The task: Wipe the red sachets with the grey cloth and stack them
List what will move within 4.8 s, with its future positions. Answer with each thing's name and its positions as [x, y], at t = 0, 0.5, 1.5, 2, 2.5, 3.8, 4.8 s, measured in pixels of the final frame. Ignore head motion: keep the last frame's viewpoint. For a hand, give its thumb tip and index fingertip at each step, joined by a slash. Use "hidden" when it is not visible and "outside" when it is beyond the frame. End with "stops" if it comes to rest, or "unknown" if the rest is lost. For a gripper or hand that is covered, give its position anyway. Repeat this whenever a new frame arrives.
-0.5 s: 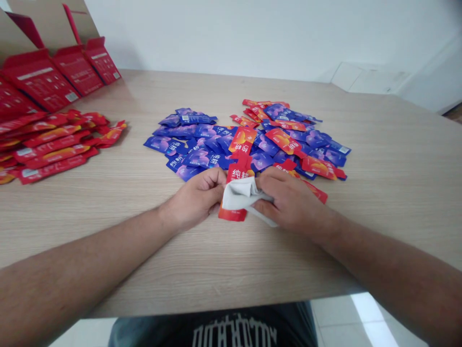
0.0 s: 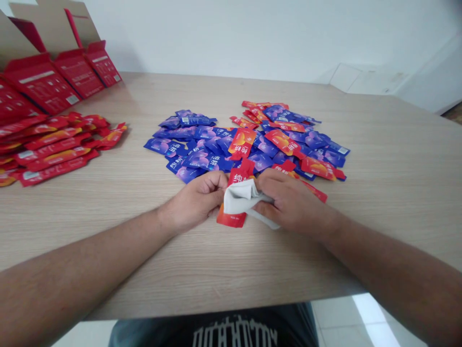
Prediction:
grey cloth: [243, 199] [262, 171] [238, 213] [262, 173] [232, 225] [268, 191] [251, 185]
red sachet: [236, 193] [239, 202] [236, 185] [239, 202] [235, 187] [243, 192] [241, 202]
left hand: [237, 194]/[226, 195] [241, 201]/[229, 205] [236, 189]/[223, 190] [240, 199]/[228, 203] [235, 189]/[223, 191] [235, 185]/[237, 191] [241, 196]/[230, 198]
right hand: [252, 196]/[258, 193] [257, 179]/[267, 179] [248, 209]/[250, 205] [257, 181]/[266, 179] [244, 219]/[248, 214] [258, 188]/[255, 183] [257, 193]/[263, 192]

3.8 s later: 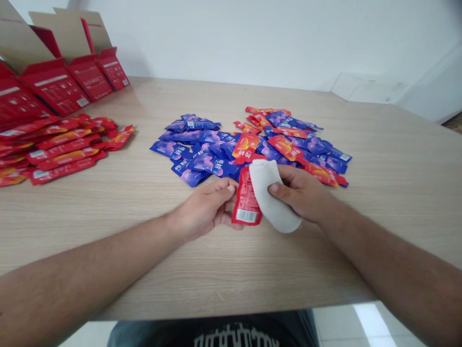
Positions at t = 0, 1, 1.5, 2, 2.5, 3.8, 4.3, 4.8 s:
grey cloth: [271, 196] [255, 189] [256, 186] [253, 192] [261, 182] [245, 204] [236, 220] [239, 213]
red sachet: [247, 196] [245, 205] [245, 207] [246, 211] [246, 207] [242, 187] stops
left hand: [239, 189]/[241, 195] [245, 199]/[234, 202] [246, 200]/[234, 202] [247, 205]/[236, 204] [245, 203]/[236, 204] [242, 192]/[230, 193] [239, 188]/[227, 188] [239, 188]/[228, 188]
right hand: [262, 192]/[258, 187] [260, 197]/[266, 196] [260, 195]/[267, 194] [260, 194]/[267, 193] [260, 191]/[269, 190] [255, 209]/[258, 205] [252, 219]/[250, 213] [253, 216]/[251, 210]

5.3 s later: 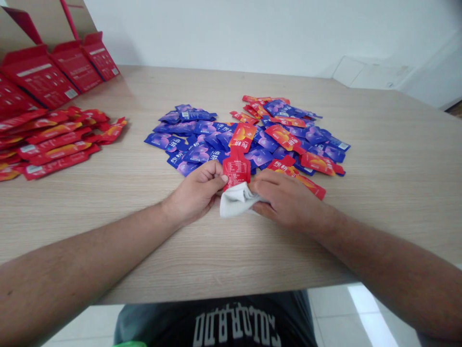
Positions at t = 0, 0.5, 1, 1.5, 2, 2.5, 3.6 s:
grey cloth: [238, 200] [238, 202] [243, 189] [246, 186] [251, 179] [242, 195] [243, 193]
red sachet: [237, 175] [238, 177] [237, 179] [238, 189] [239, 195] [240, 186] [239, 180]
left hand: [234, 179]/[223, 180] [235, 181]/[224, 182] [236, 183]/[225, 185] [236, 185]/[225, 188] [236, 188]/[227, 191] [239, 191]/[228, 193] [237, 186]/[227, 188]
right hand: [250, 204]/[248, 198] [250, 203]/[250, 198] [253, 193]/[255, 189] [253, 193]/[256, 189] [255, 185]/[260, 182] [252, 194]/[256, 190] [253, 197]/[255, 193]

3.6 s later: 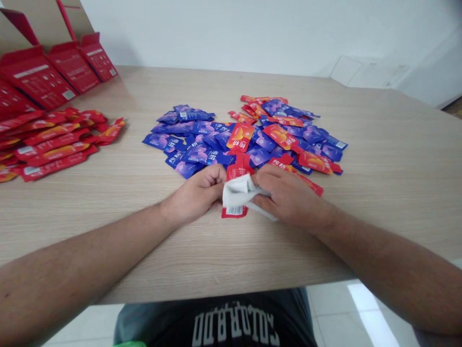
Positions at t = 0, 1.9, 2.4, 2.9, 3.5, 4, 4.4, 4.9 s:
grey cloth: [241, 193] [258, 195] [258, 195] [258, 195] [250, 200] [289, 168] [302, 166] [306, 142]
red sachet: [237, 179] [99, 136] stops
red sachet: [280, 162] [280, 162] [280, 162] [280, 162] [280, 162] [280, 162] [280, 162] [278, 179]
left hand: [235, 186]/[225, 188] [156, 148]/[149, 139] [200, 155]/[195, 143] [210, 166]/[208, 162] [230, 195]/[227, 182] [233, 179]/[232, 172] [291, 159]/[281, 161] [269, 171]/[262, 166]

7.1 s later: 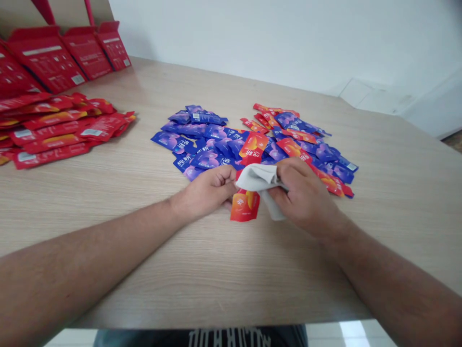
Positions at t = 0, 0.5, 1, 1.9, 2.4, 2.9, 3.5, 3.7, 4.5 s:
grey cloth: [260, 181] [237, 214] [255, 190] [253, 190] [250, 193] [240, 208] [248, 199] [240, 219] [259, 193]
red sachet: [245, 200] [250, 188] [247, 208] [247, 212] [249, 214] [250, 187] [245, 190] [242, 186] [234, 202]
left hand: [245, 188]/[238, 189] [246, 190]/[236, 191] [247, 192]/[235, 191] [247, 199]/[237, 196] [248, 201]/[237, 198] [245, 185]/[233, 187] stops
right hand: [268, 189]/[264, 190] [260, 201]/[254, 201] [261, 192]/[261, 189] [263, 194]/[263, 194] [261, 197]/[261, 196] [257, 205]/[254, 202] [257, 205]/[254, 202] [256, 212]/[251, 212] [261, 199]/[260, 197]

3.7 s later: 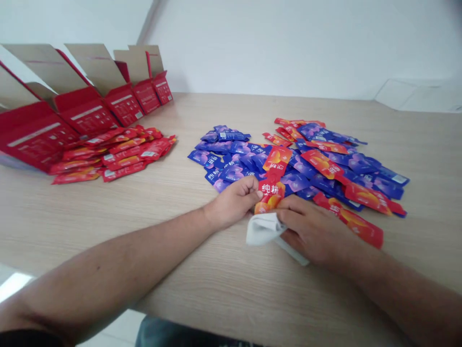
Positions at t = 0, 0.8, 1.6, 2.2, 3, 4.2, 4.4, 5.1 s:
grey cloth: [266, 229] [285, 205] [280, 207] [277, 202] [275, 205] [265, 230] [274, 207] [274, 208]
red sachet: [270, 197] [267, 210] [266, 210] [266, 210] [266, 207] [269, 197] [266, 206] [266, 205]
right hand: [282, 224]/[277, 224] [288, 210]/[286, 209] [287, 210]/[287, 210] [286, 208]/[286, 207] [284, 209]/[285, 208] [281, 220]/[279, 220] [283, 212]/[284, 211] [283, 213]/[284, 212]

